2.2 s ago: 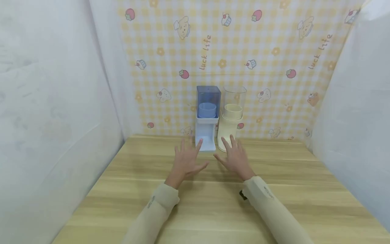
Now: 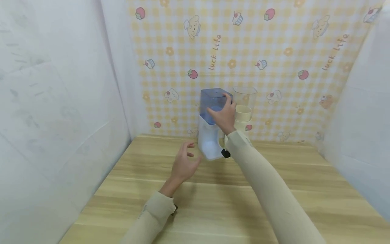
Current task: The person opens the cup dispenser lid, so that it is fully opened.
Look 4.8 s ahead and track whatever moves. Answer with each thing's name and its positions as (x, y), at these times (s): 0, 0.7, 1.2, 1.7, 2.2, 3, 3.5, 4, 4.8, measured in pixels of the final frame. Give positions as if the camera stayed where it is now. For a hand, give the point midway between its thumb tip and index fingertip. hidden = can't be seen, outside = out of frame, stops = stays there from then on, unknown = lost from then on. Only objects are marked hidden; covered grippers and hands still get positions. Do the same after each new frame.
light blue cup dispenser base: (210, 134) (212, 145) (214, 157) (218, 173) stops
translucent blue-gray square lid: (215, 106) (216, 116) (217, 129) (222, 142) (225, 145) (225, 144) (225, 144) (225, 144) (226, 141)
left hand: (195, 151) (192, 148) (195, 149) (203, 157) (208, 160) (211, 158) stops
right hand: (213, 100) (221, 110) (228, 122) (236, 134) (239, 137) (233, 143) (232, 143) (234, 143) (234, 134)

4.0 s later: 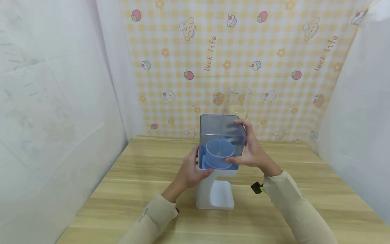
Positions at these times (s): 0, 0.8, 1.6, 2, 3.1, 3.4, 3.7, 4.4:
light blue cup dispenser base: (216, 174) (217, 172) (217, 172) (215, 171) (207, 168) (207, 166) stops
translucent blue-gray square lid: (221, 142) (222, 139) (252, 121) (270, 130) (259, 159) (255, 165) (252, 168) (252, 172)
left hand: (207, 155) (207, 156) (205, 155) (202, 155) (191, 150) (188, 152) (190, 152) (197, 151)
right hand: (230, 141) (229, 132) (266, 113) (284, 125) (273, 157) (269, 165) (265, 168) (264, 172)

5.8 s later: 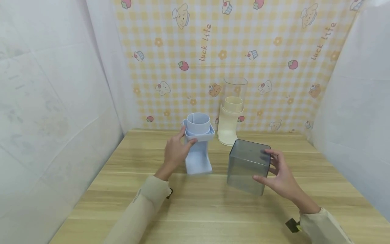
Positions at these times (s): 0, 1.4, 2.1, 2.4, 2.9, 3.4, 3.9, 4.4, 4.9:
light blue cup dispenser base: (198, 142) (198, 131) (198, 128) (198, 125) (199, 122) (199, 120) stops
translucent blue-gray square lid: (249, 167) (255, 164) (257, 161) (258, 160) (259, 160) stops
left hand: (188, 133) (188, 122) (188, 118) (189, 117) (190, 113) (190, 112) (189, 110) (187, 112) (193, 123)
right hand: (259, 165) (266, 161) (268, 157) stops

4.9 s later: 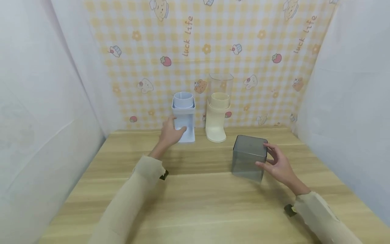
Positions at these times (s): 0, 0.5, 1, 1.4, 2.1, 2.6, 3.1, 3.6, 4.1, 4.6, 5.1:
translucent blue-gray square lid: (249, 157) (255, 163) (255, 162) (252, 157) (251, 152) (247, 145) (243, 137) (242, 134) (239, 130) (238, 127) (238, 126)
left hand: (178, 122) (183, 142) (182, 152) (183, 156) (189, 157) stops
right hand: (259, 155) (260, 157) (255, 155) (255, 152) (253, 143) (253, 137) (253, 133) (252, 131) (252, 128) (250, 126) (250, 124)

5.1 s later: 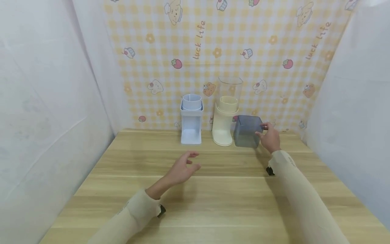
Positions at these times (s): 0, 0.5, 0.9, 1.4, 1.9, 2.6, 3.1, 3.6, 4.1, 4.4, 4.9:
cream cup dispenser with clear lid: (226, 112) (226, 112) (226, 112) (226, 112) (226, 112) (226, 112) (225, 112) (225, 112) (225, 115) (224, 119) (222, 123)
left hand: (197, 160) (194, 160) (196, 162) (192, 160) (191, 161) (188, 162) (184, 161) (187, 161) (189, 164) (189, 165) (187, 167)
right hand: (258, 129) (258, 128) (258, 128) (260, 123) (251, 101) (228, 84) (226, 88) (227, 89) (227, 92) (228, 94) (228, 100)

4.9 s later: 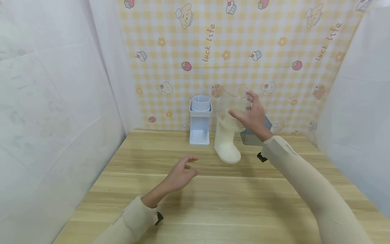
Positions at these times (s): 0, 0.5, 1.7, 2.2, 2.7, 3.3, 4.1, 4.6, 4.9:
cream cup dispenser with clear lid: (230, 123) (230, 131) (223, 144) (220, 147) (215, 152) stops
left hand: (197, 165) (198, 166) (195, 161) (196, 159) (201, 154) (203, 151) stops
right hand: (236, 101) (238, 109) (235, 121) (231, 124) (228, 124) (225, 124) (221, 126) stops

